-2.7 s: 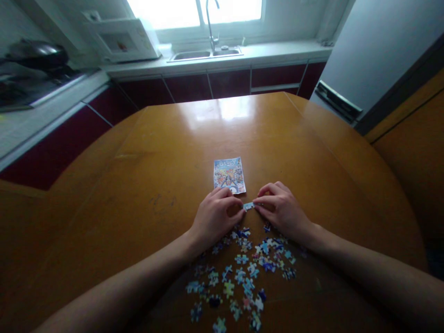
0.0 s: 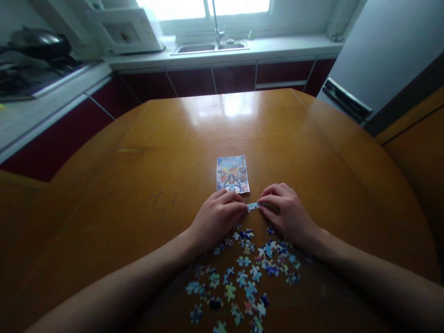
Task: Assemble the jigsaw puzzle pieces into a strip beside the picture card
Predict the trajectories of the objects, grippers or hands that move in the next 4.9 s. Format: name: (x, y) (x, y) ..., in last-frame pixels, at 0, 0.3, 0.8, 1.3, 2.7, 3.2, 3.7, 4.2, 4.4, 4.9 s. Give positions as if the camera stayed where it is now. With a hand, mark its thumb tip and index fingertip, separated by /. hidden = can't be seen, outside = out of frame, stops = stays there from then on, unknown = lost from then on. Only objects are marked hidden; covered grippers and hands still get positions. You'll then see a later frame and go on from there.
left hand: (246, 211)/(249, 211) (244, 208)/(244, 209) (243, 209)/(241, 210) (245, 209)/(244, 211) (242, 207)/(240, 210) (242, 209)/(240, 212) (245, 209)/(247, 209) (248, 213)/(250, 212) stops
right hand: (260, 206)/(258, 208) (260, 206)/(258, 204) (266, 201)/(262, 203) (265, 206)/(263, 207) (272, 199)/(269, 200) (270, 203)/(267, 207) (267, 207)/(265, 212) (267, 206)/(264, 212) (267, 206)/(264, 212) (266, 204)/(265, 209)

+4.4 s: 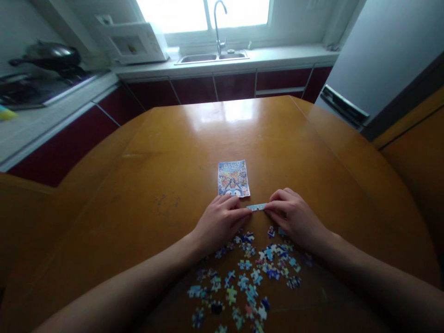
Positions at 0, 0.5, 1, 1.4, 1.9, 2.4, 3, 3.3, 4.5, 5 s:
blue and white puzzle piece: hidden hidden hidden hidden hidden (252, 207) (229, 197) (216, 222) hidden hidden
left hand: (250, 217)/(252, 216) (250, 213)/(252, 215) (250, 211)/(253, 212) (253, 214)/(256, 212) (252, 213)/(256, 211) (249, 211)/(256, 208) (233, 202)/(239, 198) (214, 223)/(218, 221) (232, 260)/(238, 258) (230, 255)/(237, 254)
right hand: (267, 210)/(265, 215) (267, 208)/(265, 212) (267, 206)/(265, 210) (270, 205)/(268, 210) (270, 205)/(268, 208) (268, 205)/(265, 203) (288, 195)/(285, 195) (288, 216)/(287, 219) (291, 219)/(290, 222) (292, 216)/(293, 219)

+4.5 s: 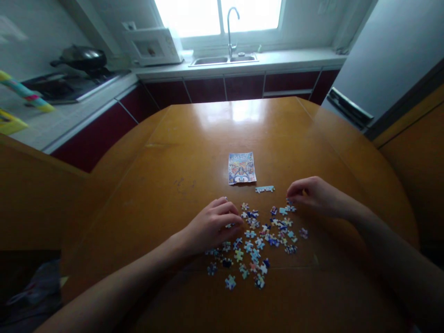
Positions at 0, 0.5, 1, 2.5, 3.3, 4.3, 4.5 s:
left hand: (239, 228)/(244, 226) (237, 223)/(243, 224) (251, 247)/(254, 246) unknown
right hand: (290, 200)/(289, 203) (291, 199)/(292, 202) (279, 203)/(280, 206) (278, 203)/(277, 206) (273, 190)/(268, 190) (265, 192)/(256, 187) (270, 187)/(263, 185)

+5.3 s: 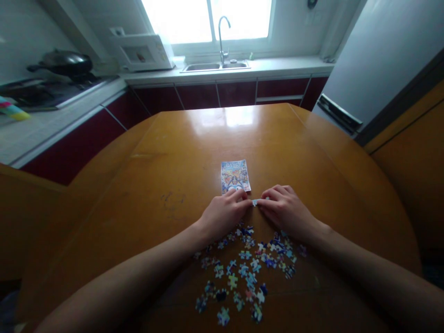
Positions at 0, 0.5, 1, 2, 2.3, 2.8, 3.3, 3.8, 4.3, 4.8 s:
left hand: (247, 208)/(252, 207) (249, 205)/(251, 206) (240, 208)/(246, 209) (244, 211)/(250, 209) (244, 212)/(251, 210) (246, 212)/(253, 206) (247, 211)/(254, 205) (238, 197)/(247, 192) (226, 182)/(228, 177) (228, 184)/(228, 178)
right hand: (261, 207)/(258, 207) (270, 196)/(264, 198) (266, 209)/(260, 207) (252, 229)/(253, 208) (253, 230)/(254, 208) (255, 224)/(255, 205) (255, 223)/(254, 204) (277, 191)/(272, 188) (277, 188)/(275, 189) (278, 186)/(274, 190)

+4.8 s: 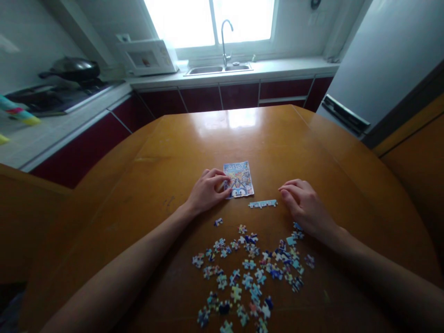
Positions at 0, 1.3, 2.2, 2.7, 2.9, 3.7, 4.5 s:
turquoise puzzle piece: (291, 240) (291, 240) (291, 240) (291, 240) (291, 240) (291, 239) (286, 229)
left hand: (231, 189)/(231, 182) (212, 171)/(216, 169) (214, 174)/(218, 172) (218, 198)/(215, 199) (221, 207)/(216, 208) (230, 212)/(222, 212) (234, 216)/(231, 213)
right hand: (283, 192)/(279, 195) (289, 182)/(285, 187) (288, 184)/(285, 187) (291, 184)/(285, 185) (295, 208)/(293, 210) (300, 242)/(297, 243) (293, 232)/(291, 232)

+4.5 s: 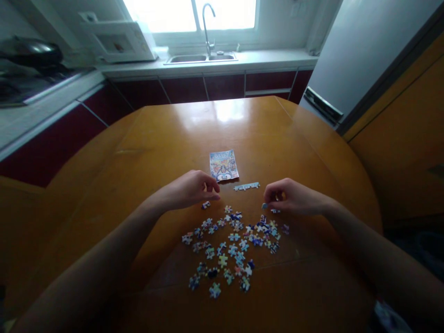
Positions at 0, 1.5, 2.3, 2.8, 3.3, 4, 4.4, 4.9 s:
left hand: (219, 197)/(216, 196) (207, 259)/(211, 254) unknown
right hand: (271, 207)/(269, 207) (269, 183)/(269, 188) (271, 201)/(271, 203) (273, 231)/(271, 230) (290, 209)/(289, 208) (275, 199)/(274, 202) (272, 200)/(271, 201) (272, 208)/(268, 211)

